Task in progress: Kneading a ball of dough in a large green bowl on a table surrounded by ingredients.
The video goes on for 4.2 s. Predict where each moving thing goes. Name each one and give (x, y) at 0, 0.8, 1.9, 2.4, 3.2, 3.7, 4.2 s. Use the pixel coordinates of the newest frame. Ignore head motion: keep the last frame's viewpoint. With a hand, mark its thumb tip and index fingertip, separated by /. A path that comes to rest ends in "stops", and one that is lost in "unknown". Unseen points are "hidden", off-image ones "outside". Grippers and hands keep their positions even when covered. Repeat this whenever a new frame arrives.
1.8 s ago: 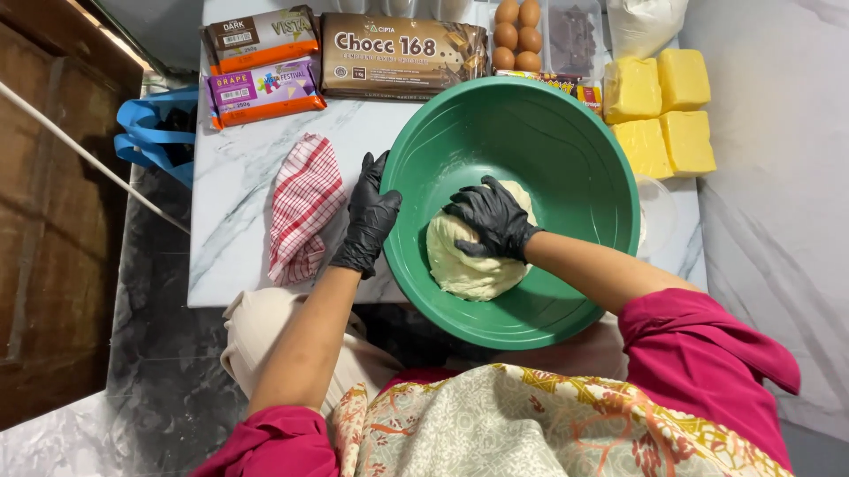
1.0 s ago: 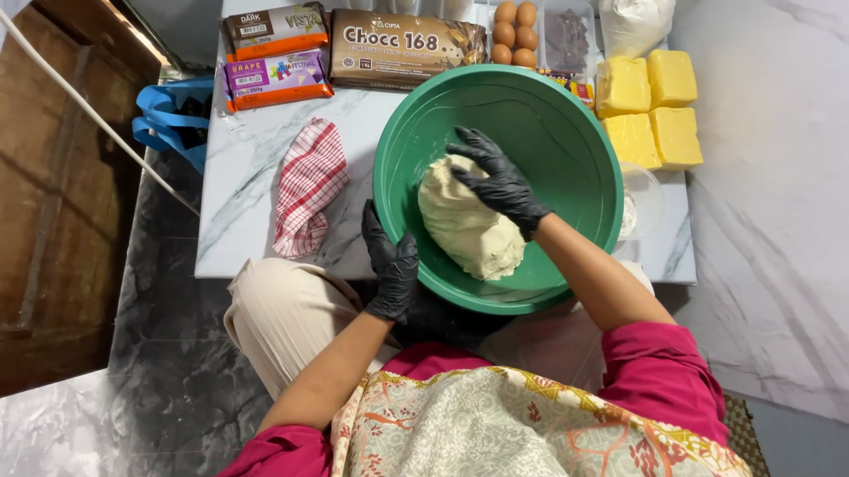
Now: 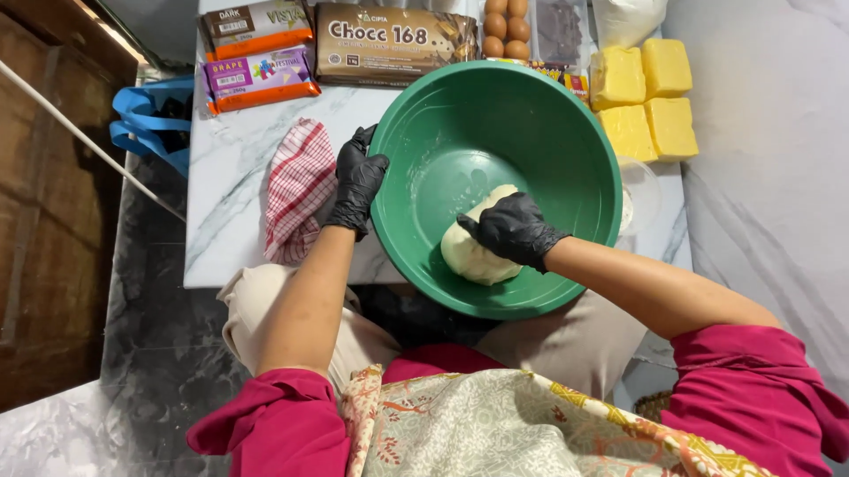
large green plastic bowl: (495, 189) (495, 188) (506, 197) (491, 168) stops
ball of pale dough: (483, 238) (468, 211) (486, 214) (463, 203) (466, 214) (489, 231) (470, 206)
left hand: (383, 160)/(380, 127) (380, 165)/(377, 129) (402, 161)/(394, 119) (386, 160)/(375, 124) (389, 163)/(377, 127) (388, 171)/(380, 134) (383, 174)/(372, 133)
right hand: (477, 236)/(500, 235) (421, 198)/(427, 172) (520, 180)/(527, 187) (424, 201)/(427, 195) (409, 203)/(414, 192) (462, 248)/(479, 245) (407, 216)/(421, 193)

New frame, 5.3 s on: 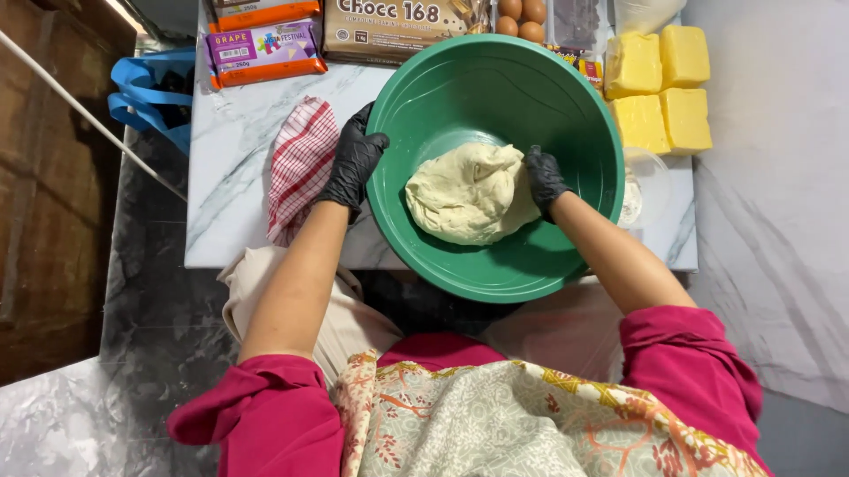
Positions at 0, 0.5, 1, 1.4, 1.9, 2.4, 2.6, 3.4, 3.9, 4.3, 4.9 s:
large green plastic bowl: (495, 168) (491, 158) (490, 159) (490, 164) (495, 172) (496, 158) (494, 161) (497, 160) (492, 157) (486, 153) (493, 153)
ball of pale dough: (471, 193) (452, 193) (457, 197) (448, 206) (466, 219) (461, 180) (458, 185) (487, 207) (467, 184) (474, 183) (474, 175)
left hand: (393, 140)/(387, 104) (388, 142)/(382, 114) (385, 144)/(381, 122) (384, 144)/(381, 124) (387, 154)/(385, 127) (385, 155)/(381, 127) (384, 154)/(381, 129) (389, 152)/(388, 135) (387, 157)/(384, 136) (422, 223)/(376, 202) (380, 135)/(368, 82)
right hand: (530, 145)/(520, 166) (423, 148)/(433, 156) (467, 129)/(472, 130) (392, 156)/(417, 168) (439, 236)/(440, 196) (431, 103)/(445, 121) (425, 128)/(431, 126) (485, 237)/(481, 231) (444, 158)/(451, 156) (509, 137)/(516, 121) (496, 104)/(501, 115)

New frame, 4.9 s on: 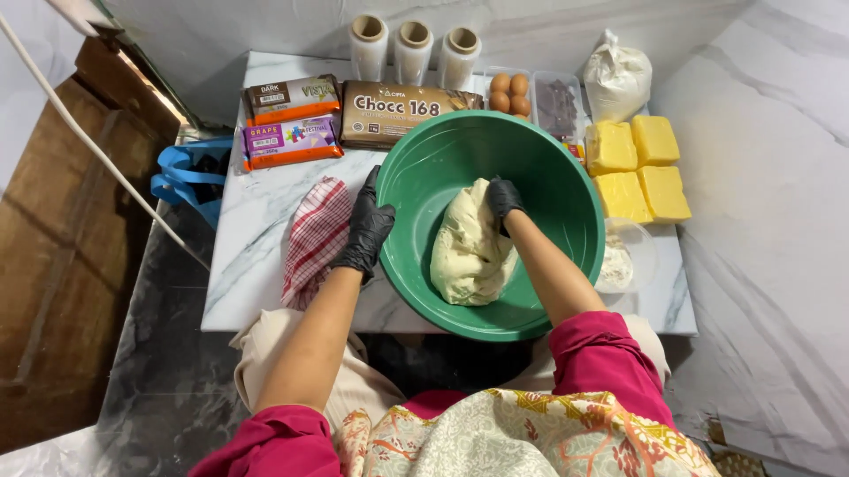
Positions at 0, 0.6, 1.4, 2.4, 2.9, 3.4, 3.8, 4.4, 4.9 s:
large green plastic bowl: (490, 225) (480, 220) (488, 229) (492, 231) (484, 237) (486, 233) (483, 243) (483, 244) (479, 234)
ball of pale dough: (474, 244) (470, 266) (478, 279) (468, 252) (470, 270) (467, 263) (492, 280) (467, 262) (467, 261)
left hand: (388, 210)/(379, 167) (385, 213)/(378, 182) (393, 217)/(391, 200) (398, 219)/(395, 200) (402, 265)/(367, 249) (383, 212)/(368, 184) (387, 209)/(384, 180) (385, 211)/(384, 186) (376, 220)/(371, 197)
right hand: (492, 182)/(497, 191) (482, 281)/(479, 283) (431, 251)/(441, 252) (427, 214)/(445, 197) (430, 250)/(427, 226) (423, 246)/(421, 238) (510, 326)/(510, 312) (448, 227)/(452, 226) (486, 268)/(461, 232)

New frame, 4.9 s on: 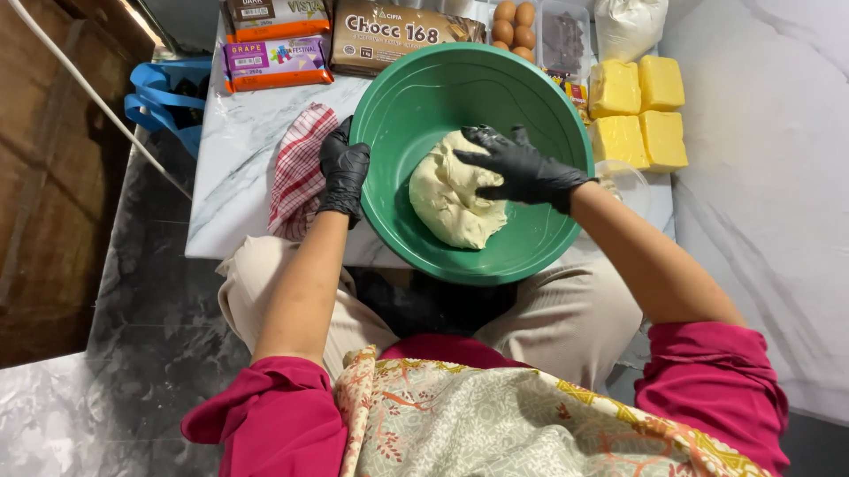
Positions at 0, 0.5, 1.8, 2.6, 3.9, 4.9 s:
ball of pale dough: (459, 189) (461, 190) (468, 209) (488, 207) (488, 207) (477, 201)
left hand: (367, 144)/(362, 119) (373, 157)/(359, 123) (369, 156)/(360, 124) (376, 153)/(372, 119) (381, 149)/(374, 118) (385, 151)/(378, 121)
right hand: (478, 196)/(455, 156) (454, 110)/(461, 119) (431, 194)/(442, 191) (678, 123)/(648, 119) (564, 168)/(568, 162) (496, 200)/(497, 155)

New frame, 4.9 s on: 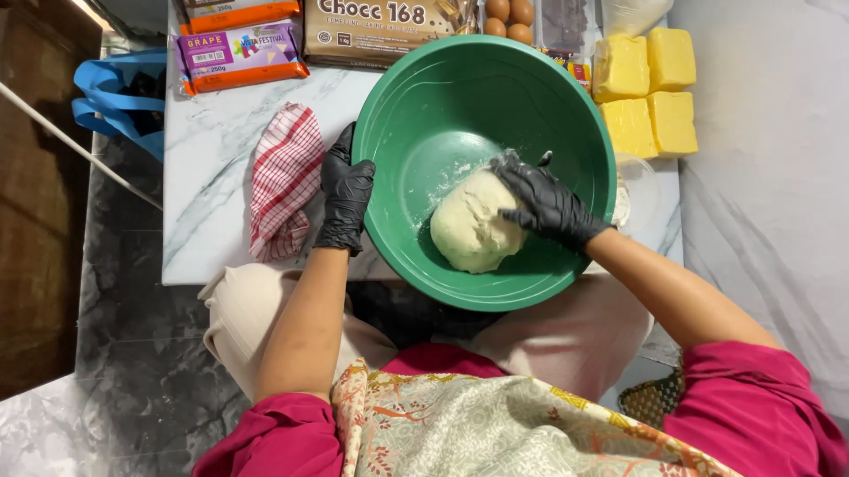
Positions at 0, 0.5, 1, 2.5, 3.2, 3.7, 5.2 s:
ball of pale dough: (478, 220) (480, 215) (470, 217) (469, 220) (470, 203) (475, 207) (447, 200)
right hand: (499, 218)/(498, 168) (420, 230)/(422, 203) (433, 205)/(446, 180) (442, 211)/(458, 175) (416, 186)/(427, 189) (446, 249)/(455, 229) (395, 154)/(405, 156)

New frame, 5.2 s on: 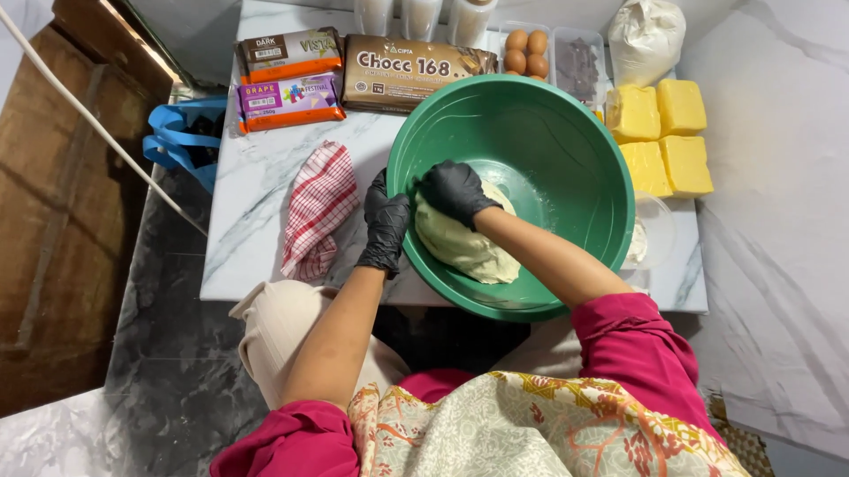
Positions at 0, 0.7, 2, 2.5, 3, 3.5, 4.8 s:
ball of pale dough: (468, 231) (507, 236) (486, 219) (487, 214) (504, 240) (516, 228) (513, 214)
left hand: (406, 191)/(400, 167) (413, 192)/(406, 167) (407, 194)/(383, 158) (415, 216)/(396, 179) (406, 184)/(400, 152) (407, 210)/(384, 179) (409, 201)/(394, 172)
right hand: (422, 187)/(430, 189) (559, 220)/(570, 215) (487, 164)/(502, 167) (434, 186)/(444, 189) (509, 273)/(531, 274) (525, 187)/(547, 186) (520, 170)/(526, 166)

